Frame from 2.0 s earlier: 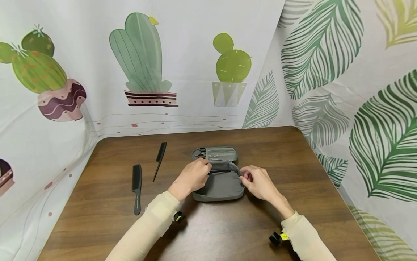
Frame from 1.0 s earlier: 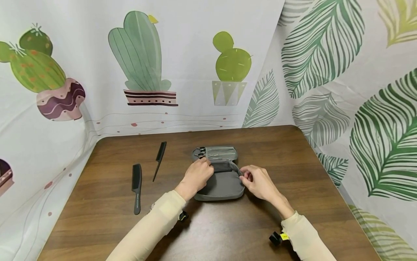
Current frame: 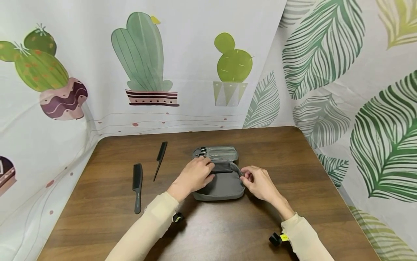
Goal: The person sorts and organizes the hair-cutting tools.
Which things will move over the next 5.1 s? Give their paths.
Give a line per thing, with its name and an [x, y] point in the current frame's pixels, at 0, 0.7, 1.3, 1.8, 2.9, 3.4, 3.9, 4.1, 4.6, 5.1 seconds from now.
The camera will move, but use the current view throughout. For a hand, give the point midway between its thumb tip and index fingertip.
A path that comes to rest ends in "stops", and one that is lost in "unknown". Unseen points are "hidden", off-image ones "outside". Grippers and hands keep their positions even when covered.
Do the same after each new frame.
black rat-tail comb: [160, 159] [160, 159] [160, 159] [160, 160] [163, 162] [165, 163] [171, 157] [175, 156] [188, 156] [201, 160]
left hand: [209, 170] [181, 153] [160, 157] [156, 167] [156, 176] [155, 178] [157, 172] [162, 170] [169, 169] [175, 173]

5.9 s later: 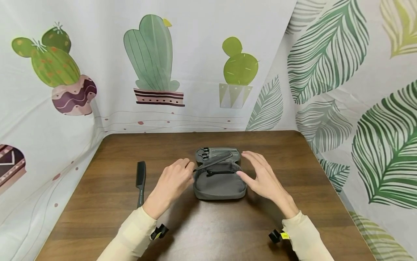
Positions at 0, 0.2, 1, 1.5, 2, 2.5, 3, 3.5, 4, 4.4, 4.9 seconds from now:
black rat-tail comb: [211, 163] [214, 164] [218, 165] [218, 165] [218, 165] [221, 167] [221, 167] [221, 169] stops
left hand: [183, 172] [185, 173] [191, 176] [191, 177] [194, 173] [198, 167] [195, 164] stops
right hand: [235, 164] [230, 165] [221, 171] [221, 172] [222, 171] [224, 170] [225, 171] [226, 174] stops

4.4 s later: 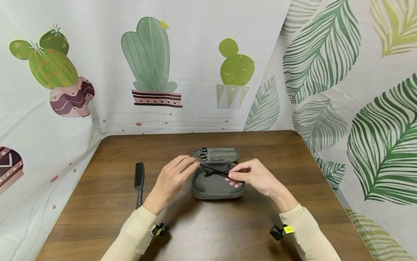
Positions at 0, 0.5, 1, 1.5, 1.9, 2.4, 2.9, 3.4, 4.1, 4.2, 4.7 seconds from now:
black rat-tail comb: [218, 170] [219, 171] [219, 171] [217, 172] [215, 172] [212, 170] [208, 169] [209, 171] [212, 173] [213, 172] [216, 175]
left hand: [191, 164] [192, 164] [191, 165] [191, 167] [185, 167] [178, 169] [176, 169] [177, 170] [181, 172] [183, 172] [192, 174]
right hand: [224, 176] [224, 176] [223, 176] [222, 173] [227, 163] [236, 161] [240, 169] [239, 176] stops

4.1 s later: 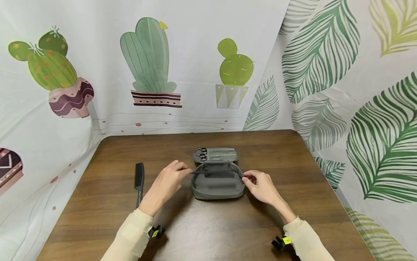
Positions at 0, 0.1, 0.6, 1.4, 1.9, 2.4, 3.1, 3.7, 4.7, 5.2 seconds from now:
black rat-tail comb: [212, 173] [213, 172] [216, 174] [219, 175] stops
left hand: [181, 172] [183, 172] [192, 174] [196, 176] [193, 178] [195, 175] [199, 173] [197, 175] [202, 178] [187, 166]

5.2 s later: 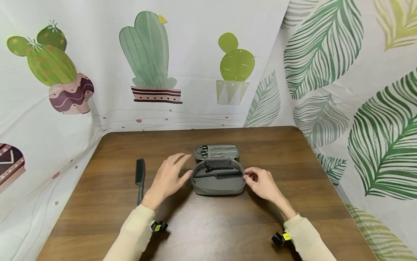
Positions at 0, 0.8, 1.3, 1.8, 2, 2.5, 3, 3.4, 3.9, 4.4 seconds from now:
wide black handled comb: [140, 182] [140, 182] [140, 183] [145, 183] [145, 184] [147, 182] [159, 176] [171, 173] [189, 168] [203, 165]
left hand: [187, 163] [141, 186] [139, 196] [135, 198] [136, 198] [140, 196] [150, 189] [161, 184] [173, 179] [184, 177]

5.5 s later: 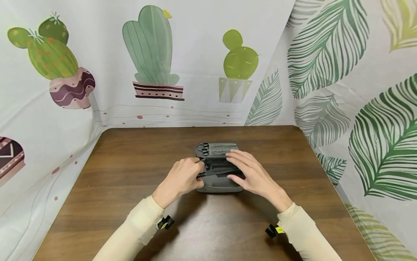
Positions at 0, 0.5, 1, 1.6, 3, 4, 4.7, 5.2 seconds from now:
wide black handled comb: [217, 173] [218, 173] [218, 173] [219, 170] [223, 163] [224, 163] [220, 158] [217, 158]
left hand: [192, 176] [193, 177] [192, 177] [202, 166] [200, 158] [199, 159] [196, 158] [194, 160]
right hand: [223, 167] [221, 170] [220, 171] [225, 167] [226, 168] [226, 167] [235, 153] [242, 159]

